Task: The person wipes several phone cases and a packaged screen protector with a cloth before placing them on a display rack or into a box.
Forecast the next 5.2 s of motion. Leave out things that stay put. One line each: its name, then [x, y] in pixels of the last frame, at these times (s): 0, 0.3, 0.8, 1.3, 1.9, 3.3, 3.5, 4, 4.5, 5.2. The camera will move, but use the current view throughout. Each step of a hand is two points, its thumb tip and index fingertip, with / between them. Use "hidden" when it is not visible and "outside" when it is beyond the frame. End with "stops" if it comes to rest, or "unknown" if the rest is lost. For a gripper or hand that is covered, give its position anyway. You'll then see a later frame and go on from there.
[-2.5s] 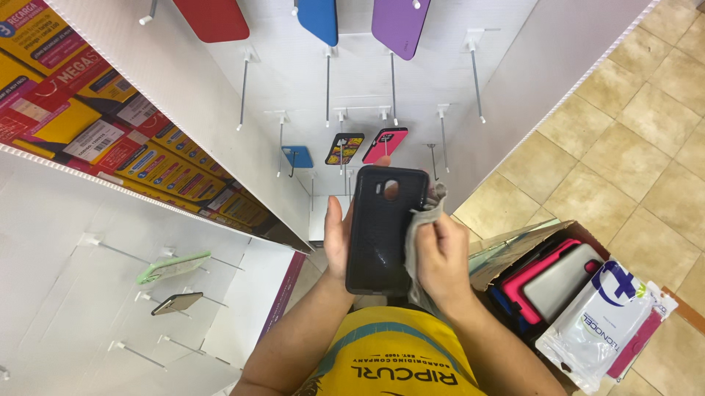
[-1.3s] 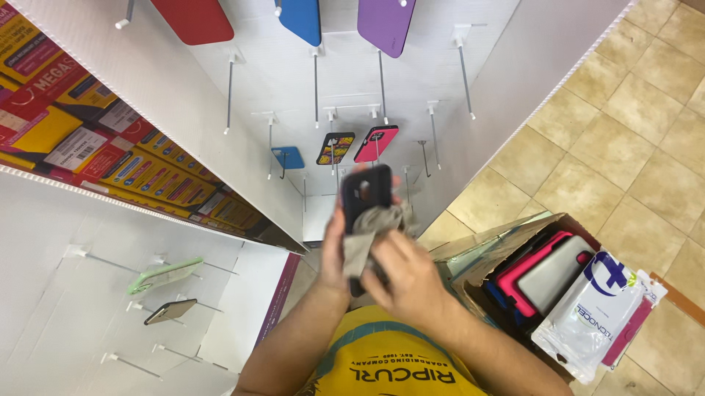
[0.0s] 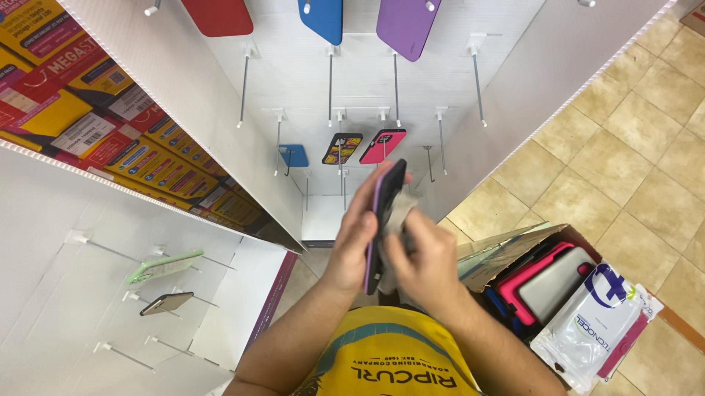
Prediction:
lilac phone case with black lining: [382, 225] [385, 229] [390, 242] [385, 246] [372, 240] [394, 215] [386, 211] [401, 220] [384, 208] [394, 235]
grey cleaning cloth: [397, 220] [397, 218] [408, 217] [402, 213] [384, 224] [427, 270] [434, 230] [391, 206] [383, 210] [409, 184]
left hand: [368, 214]/[385, 164] [372, 222]/[390, 169] [383, 236]/[393, 177] [379, 237]/[389, 176] [361, 230]/[368, 173] [349, 204]/[372, 187] [346, 202]/[367, 184] [370, 214]/[380, 180] [344, 205]/[355, 175] [370, 223]/[389, 195]
right hand: [383, 240]/[392, 244] [398, 225]/[388, 236] [398, 210]/[404, 222] [392, 221]/[395, 233] [377, 237]/[381, 250] [425, 236]/[418, 243] [429, 226]/[424, 242] [379, 231]/[386, 226] [377, 238]/[384, 242] [412, 210]/[422, 191]

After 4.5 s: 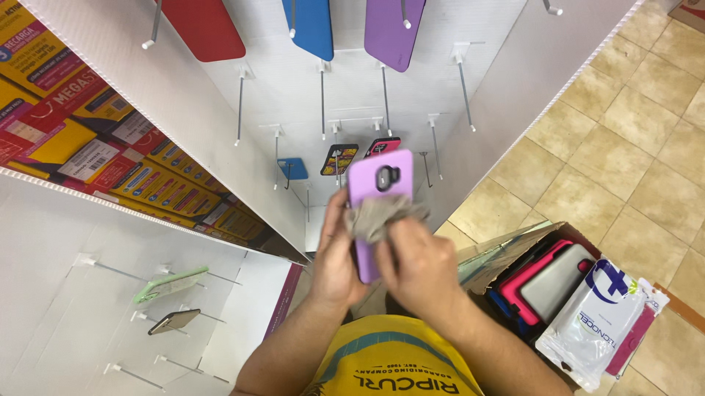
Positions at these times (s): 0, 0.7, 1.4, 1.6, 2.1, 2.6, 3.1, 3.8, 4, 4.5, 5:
lilac phone case with black lining: [380, 215] [390, 241] [396, 230] [366, 218] [373, 208] [395, 130] [399, 59] [390, 10] [395, 23] stops
grey cleaning cloth: [380, 217] [405, 190] [388, 210] [382, 219] [383, 221] [427, 201] [418, 149] [399, 107] [404, 117] [469, 238] outside
left hand: [342, 214]/[352, 185] [368, 230]/[386, 202] [371, 229]/[381, 219] [342, 216]/[354, 190] [347, 207]/[357, 180] [357, 120]/[376, 97] [369, 57]/[373, 40] [366, 16]/[354, 7] [368, 75]/[351, 55] [445, 192]/[452, 190] [558, 297]/[560, 299]
right hand: [376, 245]/[383, 248] [409, 215]/[417, 196] [370, 230]/[376, 218] [372, 242]/[372, 232] [369, 245]/[372, 235] [432, 144]/[420, 117] [431, 82]/[429, 53] [406, 35]/[421, 20] [426, 69]/[436, 48] [507, 211]/[498, 192] outside/[681, 379]

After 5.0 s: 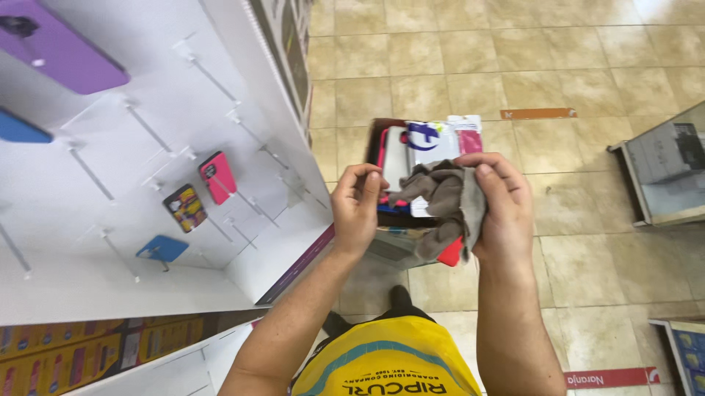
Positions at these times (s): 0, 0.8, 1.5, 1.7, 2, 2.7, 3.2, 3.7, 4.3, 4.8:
grey cleaning cloth: [444, 207] [473, 204] [439, 195] [421, 197] [391, 200] [299, 209] [196, 229] [195, 240] [204, 220] [233, 251]
white Tecnocel package with grey case: [431, 156] [433, 169] [392, 135] [351, 180] [267, 212] [225, 209] [258, 207] [218, 217] [227, 221] [215, 225]
left hand: [376, 173]/[381, 173] [428, 174]/[408, 162] [380, 182]/[363, 168] [301, 200]/[310, 221] [235, 252]/[232, 249] [199, 247]/[220, 224] [229, 260]/[254, 221] [189, 262]/[212, 236] [185, 260]/[214, 231] [181, 267]/[191, 254]
right hand: [476, 168]/[458, 161] [462, 178]/[457, 175] [442, 172]/[433, 160] [420, 142]/[400, 150] [332, 190]/[317, 184] [260, 193]/[239, 179] [211, 236]/[167, 215] [218, 251]/[197, 235] [220, 230]/[202, 220] [248, 264]/[228, 254]

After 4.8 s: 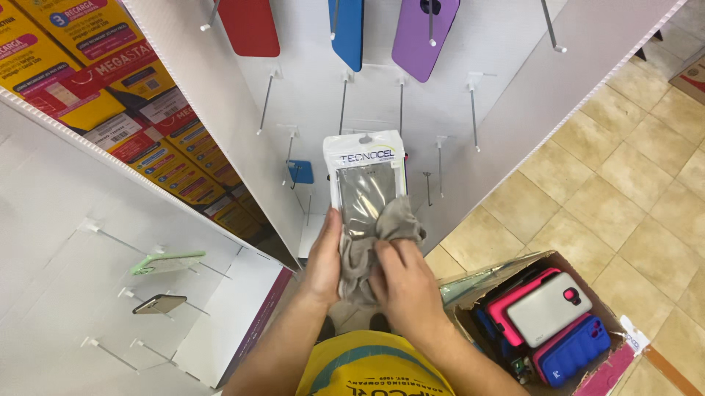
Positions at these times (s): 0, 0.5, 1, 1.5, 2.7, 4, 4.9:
grey cleaning cloth: [377, 247] [381, 238] [396, 226] [387, 236] [377, 261] [371, 250] [445, 270]
white Tecnocel package with grey case: [370, 209] [370, 207] [397, 236] [392, 235] [383, 216] [366, 211] [394, 239]
left hand: [332, 218]/[335, 209] [331, 220]/[349, 213] [356, 234]/[382, 238] [351, 241]/[364, 218] [348, 234]/[357, 214] [336, 231]/[340, 215] [346, 237]/[353, 223]
right hand: [375, 265]/[374, 247] [363, 264]/[360, 246] [389, 235]/[391, 212] [395, 238]/[396, 219] [392, 254]/[395, 237] [391, 248]/[388, 230] [452, 265]/[429, 235]

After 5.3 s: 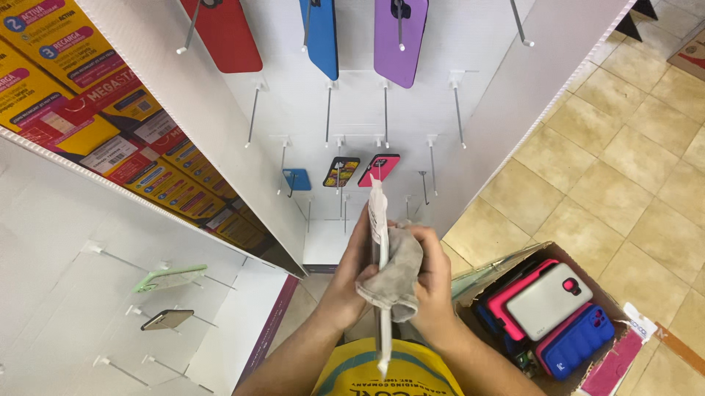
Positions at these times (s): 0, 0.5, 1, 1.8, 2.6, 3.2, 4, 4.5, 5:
grey cleaning cloth: [394, 275] [369, 254] [356, 275] [375, 265] [322, 282] [340, 284] [344, 294] [377, 266] [390, 239]
white Tecnocel package with grey case: [380, 264] [373, 263] [356, 259] [370, 266] [310, 239] [347, 253] [348, 226] [360, 217] [396, 245]
left hand: [376, 269]/[370, 204] [354, 226]/[380, 225] [370, 254]/[375, 225] [368, 224]/[397, 232] [301, 239]/[323, 184] [357, 215]/[402, 209] [331, 200]/[376, 204] [358, 212]/[348, 207] [362, 226]/[372, 215]
right hand: [386, 263]/[391, 238] [378, 242]/[383, 224] [367, 267]/[370, 245] [381, 255]/[388, 234] [343, 272]/[343, 255] [354, 278]/[358, 259] [365, 290]/[364, 276] [393, 266]/[397, 256] [399, 233]/[409, 223]

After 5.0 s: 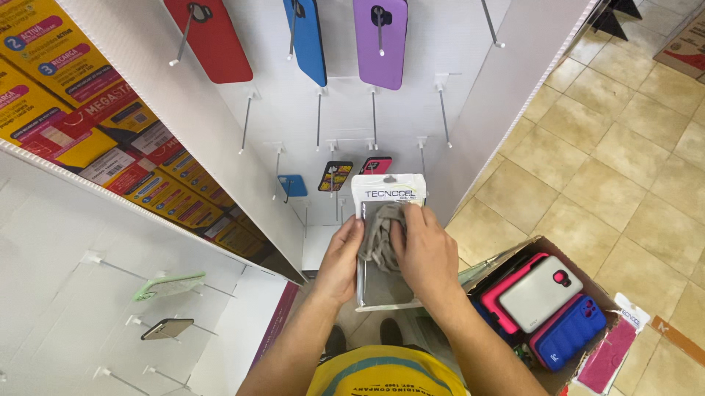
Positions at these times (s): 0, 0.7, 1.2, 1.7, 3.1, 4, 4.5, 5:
grey cleaning cloth: [383, 236] [382, 217] [376, 234] [374, 250] [449, 194] [423, 160] [431, 179] [533, 262]
white Tecnocel package with grey case: [390, 242] [399, 237] [383, 226] [377, 211] [436, 172] [431, 132] [432, 124] [432, 124]
left hand: [356, 225]/[365, 214] [367, 225]/[372, 208] [347, 218]/[353, 203] [346, 213]/[348, 205] [410, 170]/[419, 166] [404, 135]/[413, 136] [399, 161]/[396, 148] [485, 246]/[489, 233]
right hand: [392, 229]/[402, 220] [394, 209]/[397, 195] [384, 229]/[387, 220] [377, 255]/[378, 245] [458, 180]/[460, 169] [429, 147]/[451, 129] [437, 169]/[448, 163] [560, 261]/[548, 251]

